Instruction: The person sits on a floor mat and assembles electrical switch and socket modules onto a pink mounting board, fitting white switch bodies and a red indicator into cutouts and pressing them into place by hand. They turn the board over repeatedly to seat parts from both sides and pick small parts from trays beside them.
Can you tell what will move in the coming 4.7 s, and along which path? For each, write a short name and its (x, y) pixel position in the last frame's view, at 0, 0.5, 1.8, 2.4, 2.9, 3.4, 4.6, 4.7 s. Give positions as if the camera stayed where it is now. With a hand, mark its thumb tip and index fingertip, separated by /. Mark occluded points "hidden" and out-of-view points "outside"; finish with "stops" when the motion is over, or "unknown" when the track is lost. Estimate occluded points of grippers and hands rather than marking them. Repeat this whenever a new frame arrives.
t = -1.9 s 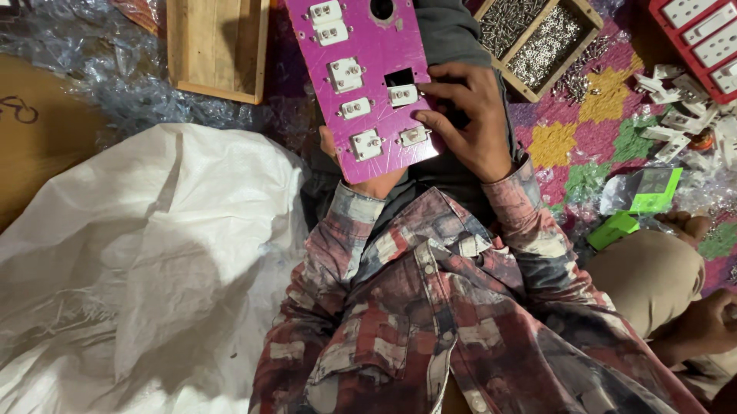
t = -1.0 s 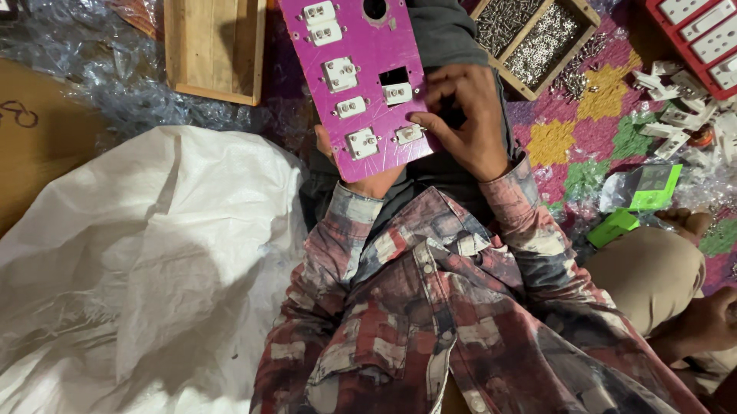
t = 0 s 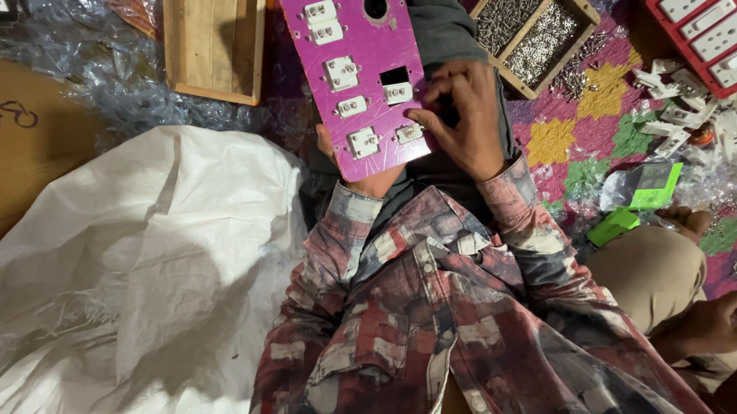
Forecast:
pink switch mounting board: (362, 74) (362, 73) (362, 73) (352, 80) (458, 60) (425, 85) (434, 85) (433, 84)
left hand: (315, 131)/(362, 83) (314, 129)/(365, 83) (315, 130)/(365, 83) (351, 157)/(381, 85) (424, 141)/(389, 94) (408, 118)/(410, 105) (421, 120)/(420, 107) (421, 121)/(420, 108)
right hand: (407, 117)/(429, 94) (407, 115)/(428, 93) (407, 114)/(429, 92) (439, 101)/(443, 82) (480, 121)/(482, 86) (503, 94)/(491, 87) (548, 30)/(552, 26) (532, 59)/(535, 59)

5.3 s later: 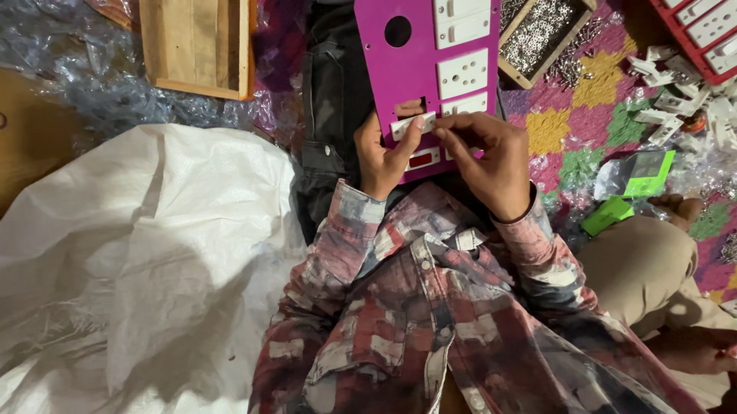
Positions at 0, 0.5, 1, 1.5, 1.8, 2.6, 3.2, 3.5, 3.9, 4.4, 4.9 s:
right hand: (439, 133)/(438, 123) (439, 131)/(447, 128) (437, 127)/(442, 113) (457, 125)/(468, 124) (440, 140)/(454, 134) (446, 136)/(443, 123) (442, 131)/(443, 122) (440, 127)/(491, 93) (427, 128)/(486, 54) stops

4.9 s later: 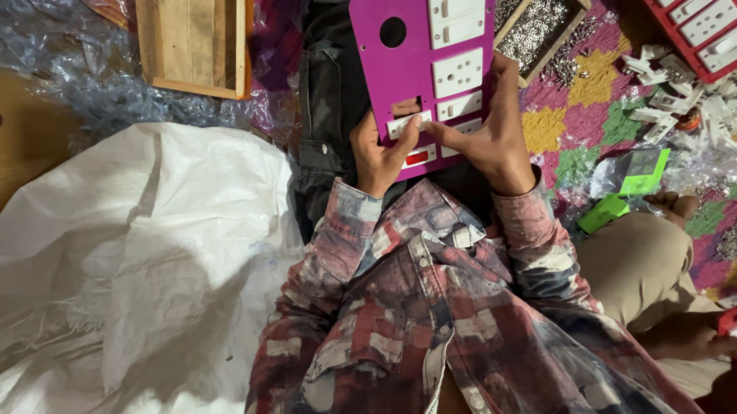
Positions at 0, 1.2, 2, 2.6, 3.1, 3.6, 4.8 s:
pink switch mounting board: (424, 78) (423, 77) (423, 76) (427, 76) (427, 77) (421, 72) (444, 172)
left hand: (416, 119)/(410, 103) (413, 115)/(406, 96) (414, 116)/(408, 100) (416, 116)/(411, 100) (415, 117)/(410, 101) (409, 113)/(405, 90) (420, 207)/(453, 187)
right hand: (427, 125)/(477, 55) (429, 123)/(476, 55) (427, 123)/(474, 56) (431, 123)/(475, 56) (429, 122)/(475, 54) (448, 112)/(479, 56) (489, 150)/(464, 124)

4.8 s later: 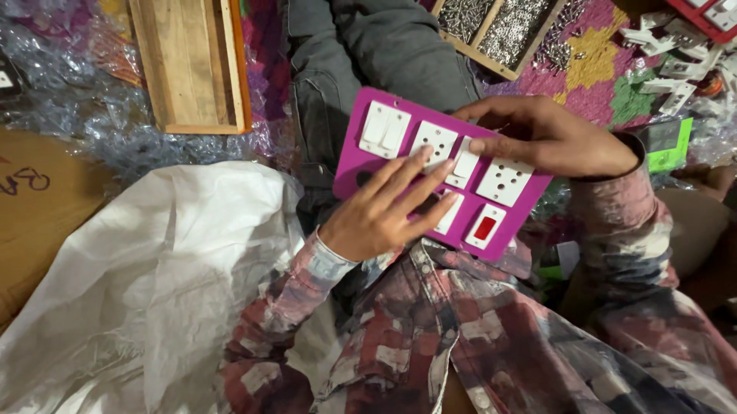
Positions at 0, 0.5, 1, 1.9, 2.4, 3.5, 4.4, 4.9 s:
pink switch mounting board: (442, 175) (415, 107) (389, 96) (401, 98) (402, 102) stops
left hand: (424, 212)/(452, 189) (372, 151)/(401, 123) (350, 116)/(376, 94) (376, 129)/(378, 112) (380, 127)/(384, 114) (379, 130)/(384, 113) stops
right hand: (483, 148)/(458, 125) (515, 70)/(475, 79) (513, 41)/(515, 29) (507, 22)/(515, 21) (409, 88)/(411, 80) (395, 102)/(404, 84) (399, 122)/(418, 99) (398, 125)/(407, 92)

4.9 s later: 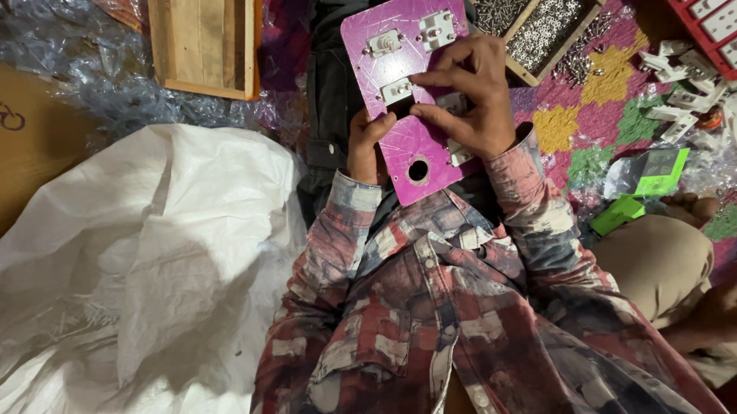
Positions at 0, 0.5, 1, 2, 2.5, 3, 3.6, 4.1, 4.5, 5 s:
pink switch mounting board: (412, 95) (413, 96) (413, 96) (422, 85) (501, 96) (455, 112) (443, 113) stops
left hand: (388, 117)/(399, 98) (387, 118)/(398, 98) (388, 118)/(399, 97) (354, 108)/(393, 83) (350, 112)/(387, 80) (389, 125)/(390, 103) (391, 119)/(384, 100) stops
right hand: (411, 116)/(425, 84) (410, 111)/(434, 93) (410, 117)/(424, 80) (437, 145)/(436, 122) (581, 97)/(569, 99) (520, 93)/(512, 89) (626, 71)/(645, 47) (598, 82)/(611, 89) (604, 91)/(620, 103) (614, 79)/(626, 97)

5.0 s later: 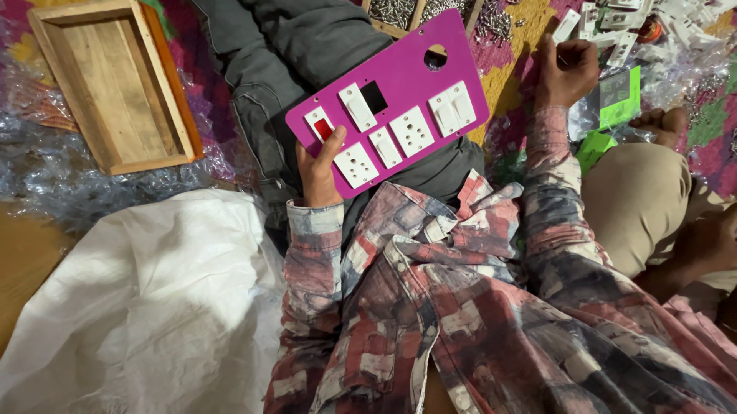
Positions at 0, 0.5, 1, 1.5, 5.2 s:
pink switch mounting board: (389, 108) (398, 106) (401, 104) (402, 105) (413, 100)
white switch module: (565, 26) (565, 19) (392, 92) (385, 94) (402, 88)
left hand: (338, 131)/(327, 115) (349, 130)/(341, 114) (354, 128)/(347, 115) (365, 131)/(355, 113) (376, 127)/(372, 114)
right hand: (550, 19)/(567, 32) (553, 17)/(577, 11) (399, 111)/(407, 92) (387, 115)/(393, 101) unknown

